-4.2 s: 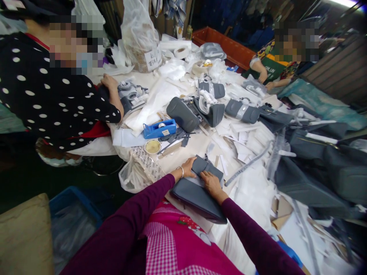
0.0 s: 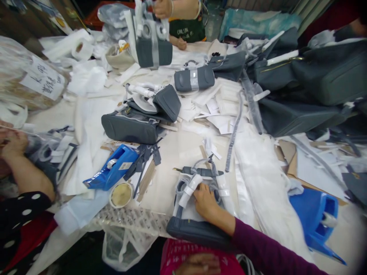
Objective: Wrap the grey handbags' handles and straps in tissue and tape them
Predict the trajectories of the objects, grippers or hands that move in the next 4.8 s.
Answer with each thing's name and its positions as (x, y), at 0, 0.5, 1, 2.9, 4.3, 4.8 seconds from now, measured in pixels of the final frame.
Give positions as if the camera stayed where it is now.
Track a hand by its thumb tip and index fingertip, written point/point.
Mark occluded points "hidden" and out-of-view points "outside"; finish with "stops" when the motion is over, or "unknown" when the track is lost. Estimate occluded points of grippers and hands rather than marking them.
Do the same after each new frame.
grey handbag with wrapped handles: (201, 210) (204, 205) (213, 232) (207, 222) (206, 235) (190, 237)
right hand: (198, 199)/(193, 196) (199, 200)/(193, 194) (262, 246)/(260, 223) (235, 225)/(237, 205) (241, 225)/(238, 213) (176, 234)/(172, 224)

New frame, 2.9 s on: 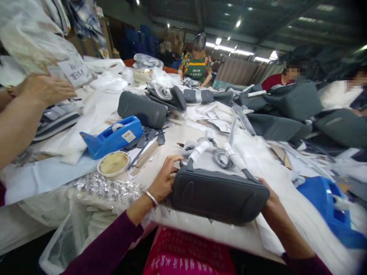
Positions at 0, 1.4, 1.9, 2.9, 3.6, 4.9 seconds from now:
grey handbag with wrapped handles: (218, 186) (220, 192) (202, 191) (208, 190) (216, 184) (220, 185)
left hand: (183, 176)/(184, 163) (184, 174)/(189, 172) (183, 182)/(187, 174) (183, 181)/(188, 176) (189, 174)/(185, 176) (195, 172)/(187, 169)
right hand: (250, 189)/(247, 173) (258, 180)/(251, 172) (184, 188)/(181, 170) (186, 186)/(178, 179) (254, 183)/(247, 172) (245, 181)/(241, 175)

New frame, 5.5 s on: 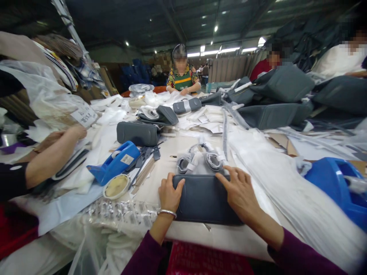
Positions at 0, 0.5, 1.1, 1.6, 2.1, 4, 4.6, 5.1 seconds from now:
grey handbag with wrapped handles: (205, 191) (205, 195) (206, 192) (207, 191) (209, 192) (186, 178) (206, 190) (208, 192)
long white tissue strip: hidden hidden hidden hidden hidden hidden (204, 134) (232, 153)
left hand: (181, 180)/(177, 179) (192, 172)/(186, 165) (192, 165)/(189, 164) (192, 159)/(188, 161) (188, 157)/(183, 150) (210, 178)/(213, 175) (214, 190)/(210, 178) (216, 190)/(212, 181)
right hand: (223, 184)/(215, 178) (199, 176)/(195, 172) (199, 170)/(193, 165) (198, 168)/(193, 164) (200, 171)/(194, 163) unknown

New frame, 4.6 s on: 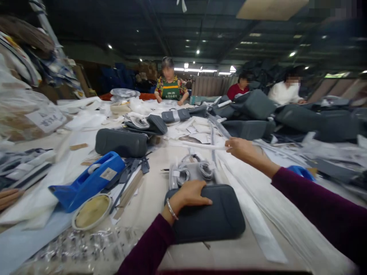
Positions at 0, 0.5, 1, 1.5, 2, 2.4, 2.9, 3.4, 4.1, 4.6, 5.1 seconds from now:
grey handbag with wrapped handles: (204, 205) (207, 206) (208, 207) (210, 206) (210, 209) (213, 212) (211, 208) (208, 207) (203, 209) (204, 193) (202, 188)
long white tissue strip: (198, 145) (224, 164) (256, 187) (252, 189) (234, 186) hidden hidden hidden hidden hidden hidden
left hand: (212, 204)/(207, 190) (215, 203)/(210, 193) (217, 204)/(211, 193) (217, 205)/(214, 194) (216, 210)/(211, 195) (218, 213)/(209, 199) (216, 212)/(211, 197) (216, 206)/(212, 193) (206, 196)/(201, 191) (198, 211)/(201, 189) (197, 213)/(200, 190)

